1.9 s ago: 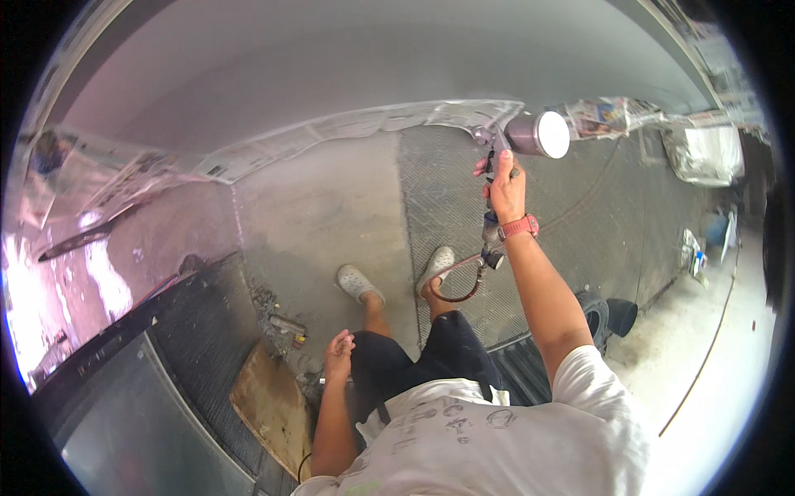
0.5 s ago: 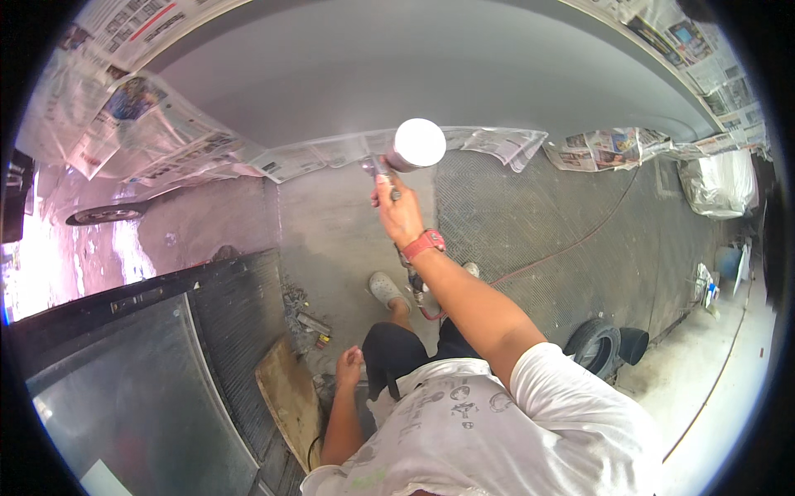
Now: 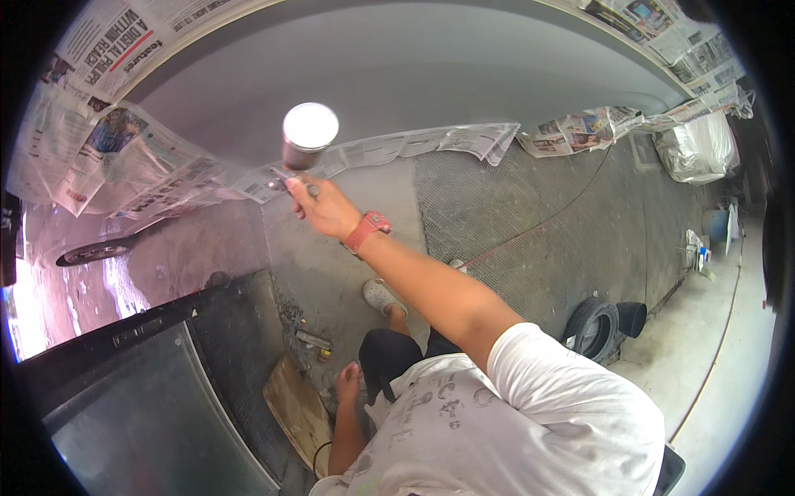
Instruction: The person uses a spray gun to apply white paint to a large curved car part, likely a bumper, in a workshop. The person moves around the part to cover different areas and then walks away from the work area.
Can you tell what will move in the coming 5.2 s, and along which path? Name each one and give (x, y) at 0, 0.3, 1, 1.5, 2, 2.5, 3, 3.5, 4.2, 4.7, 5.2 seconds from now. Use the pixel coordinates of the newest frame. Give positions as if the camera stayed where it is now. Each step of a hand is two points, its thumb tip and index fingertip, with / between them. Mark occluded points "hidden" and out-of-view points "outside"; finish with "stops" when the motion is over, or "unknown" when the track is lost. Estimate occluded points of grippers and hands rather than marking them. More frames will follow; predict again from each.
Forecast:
metal spray gun with white-lidded cup: (296, 161) (465, 147) (619, 160) (590, 145) (354, 151) (405, 108) (622, 142) (668, 147) (545, 101) (299, 84) (599, 91)
left hand: (355, 364)/(354, 363) (357, 343)/(355, 340) (404, 333)/(397, 329) (391, 335)/(386, 332) (358, 339)/(354, 336) (363, 347)/(358, 345) (381, 318)/(376, 315) (397, 322)/(390, 320) (367, 322)/(363, 319) (351, 331)/(347, 329) (366, 324)/(360, 322)
right hand: (291, 182)/(289, 183) (454, 163)/(441, 163) (621, 157)/(602, 161) (589, 147)/(566, 153) (341, 176)/(339, 161) (402, 123)/(384, 135) (627, 150)/(600, 155) (664, 140)/(646, 146) (545, 111)/(509, 113) (304, 101)/(288, 119) (604, 98)/(571, 103)

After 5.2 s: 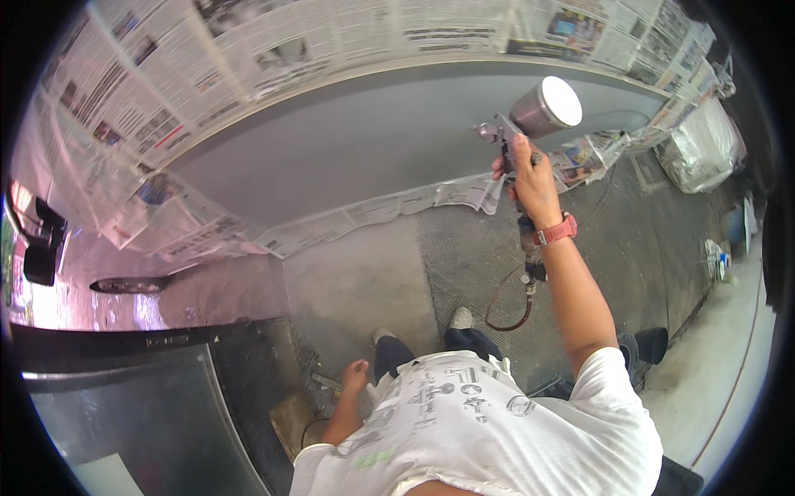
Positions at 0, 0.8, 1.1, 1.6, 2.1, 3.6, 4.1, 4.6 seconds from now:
metal spray gun with white-lidded cup: (517, 128) (649, 154) (590, 193) (504, 254) (633, 293) (634, 223) (628, 249) (640, 262)
left hand: (367, 363)/(363, 362) (397, 359)/(390, 358) (412, 351)/(402, 350) (432, 332)/(421, 331) (478, 291)/(464, 305) (553, 293)/(546, 301) (547, 305)/(538, 314) (568, 268)/(555, 274)
right hand: (517, 134)/(496, 146) (640, 151)/(630, 161) (580, 203)/(574, 202) (510, 273)/(497, 261) (625, 293)/(614, 303) (623, 236)/(620, 236) (623, 258)/(620, 254) (639, 266)/(633, 264)

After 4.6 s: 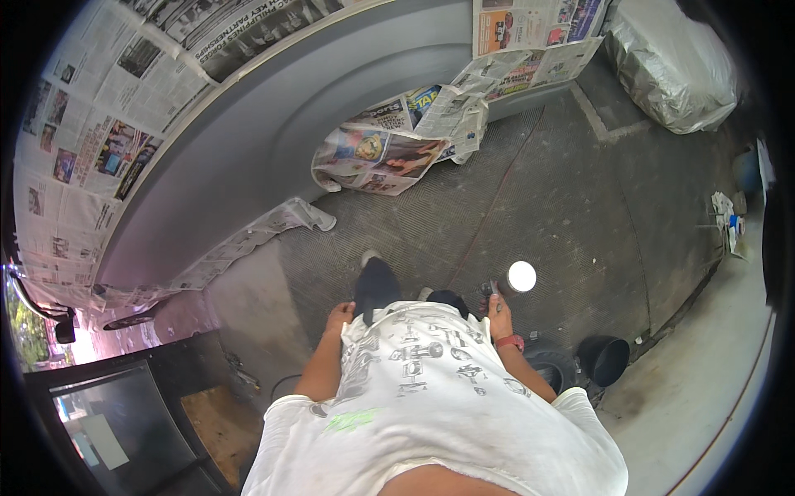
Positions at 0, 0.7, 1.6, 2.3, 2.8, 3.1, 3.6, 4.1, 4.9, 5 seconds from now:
metal spray gun with white-lidded cup: (503, 284) (549, 240) (637, 155) (666, 117) (658, 96) (658, 99) (698, 173) (718, 207) (692, 191) (683, 195)
left hand: (353, 302)/(349, 305) (431, 231)/(423, 237) (553, 190)/(545, 198) (604, 129)/(597, 135) (649, 195)/(645, 202) (667, 202)/(664, 208) (698, 186)/(691, 189) (700, 183)/(692, 188) (675, 177)/(670, 176) (669, 178)/(664, 178)
right hand: (491, 294)/(494, 284) (543, 242)/(537, 254) (638, 160)/(630, 166) (666, 124)/(660, 128) (661, 102)/(658, 106) (665, 106)/(657, 103) (705, 172)/(695, 175) (723, 200)/(713, 209) (700, 186)/(688, 198) (693, 192)/(679, 202)

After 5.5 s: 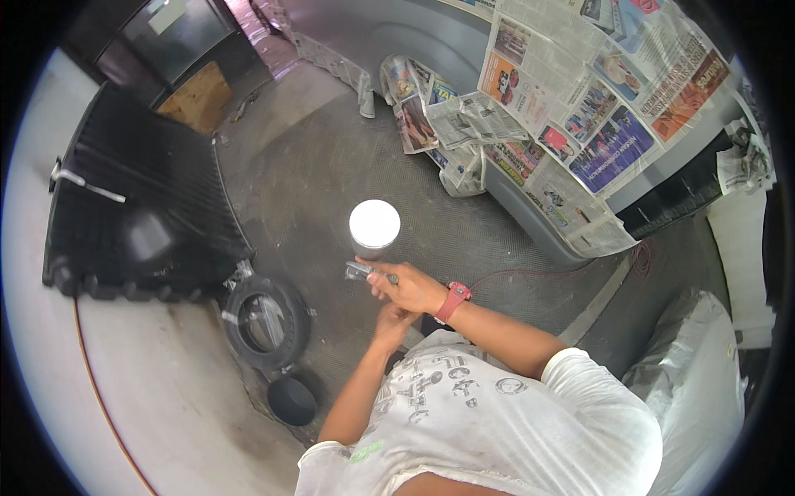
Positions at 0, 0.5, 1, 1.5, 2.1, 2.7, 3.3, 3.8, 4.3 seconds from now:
metal spray gun with white-lidded cup: (369, 253) (337, 130) (396, 83) (369, 66) (349, 60) (355, 56) (382, 65) (356, 73) (348, 92)
left hand: (421, 309)/(422, 305) (374, 194)/(376, 193) (389, 145)/(391, 147) (348, 117)/(353, 120) (334, 106)/(335, 110) (338, 97)/(343, 101) (353, 110)/(360, 116) (337, 115)/(336, 118) (331, 130)/(333, 133)
right hand: (369, 278)/(360, 261) (334, 140)/(331, 137) (383, 88)/(390, 83) (356, 65)/(371, 69) (336, 59)/(351, 64) (345, 55)/(356, 59) (373, 60)/(377, 78) (345, 67)/(361, 81) (337, 88)/(351, 97)

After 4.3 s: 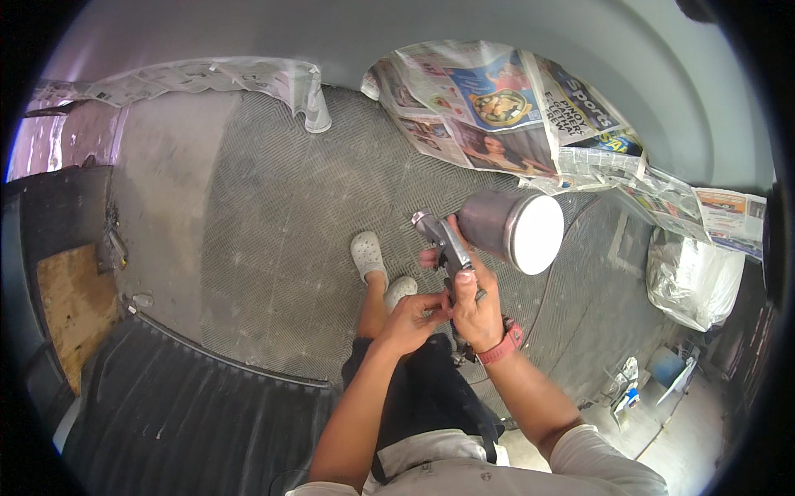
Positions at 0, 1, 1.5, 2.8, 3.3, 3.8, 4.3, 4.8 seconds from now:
metal spray gun with white-lidded cup: (467, 238) (568, 213) (579, 225) (604, 240) (620, 220) (600, 337) (468, 285) (472, 255)
left hand: (450, 311)/(447, 305) (502, 282)/(501, 271) (495, 288)/(494, 274) (488, 322)/(491, 306) (357, 317)/(360, 290) (339, 383)/(326, 355) (351, 392)/(339, 363) (356, 393)/(342, 365)
right hand: (464, 272)/(449, 225) (579, 245)/(545, 191) (595, 242)/(553, 208) (611, 266)/(552, 229) (633, 261)/(553, 232) (621, 369)/(602, 306) (486, 339)/(448, 254) (492, 308)/(448, 221)

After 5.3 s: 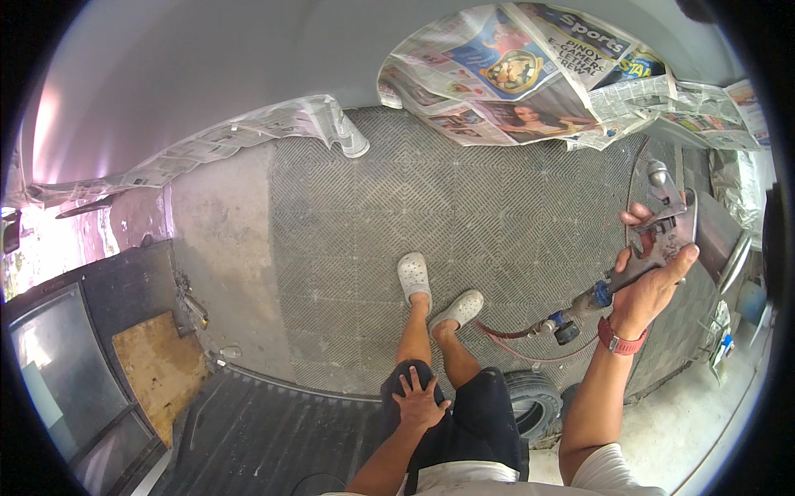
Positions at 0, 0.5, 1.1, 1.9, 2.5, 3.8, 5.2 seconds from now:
metal spray gun with white-lidded cup: (670, 227) (623, 187) (744, 243) hidden hidden hidden hidden
left hand: (450, 402)/(434, 377) (447, 399)/(432, 374) (431, 390)/(415, 364) (397, 366)/(387, 354) (486, 338)/(482, 308) (732, 325)/(724, 323) (390, 327)/(382, 311)
right hand: (701, 246)/(673, 195) (688, 242)/(585, 159) (765, 269)/(739, 211) unknown

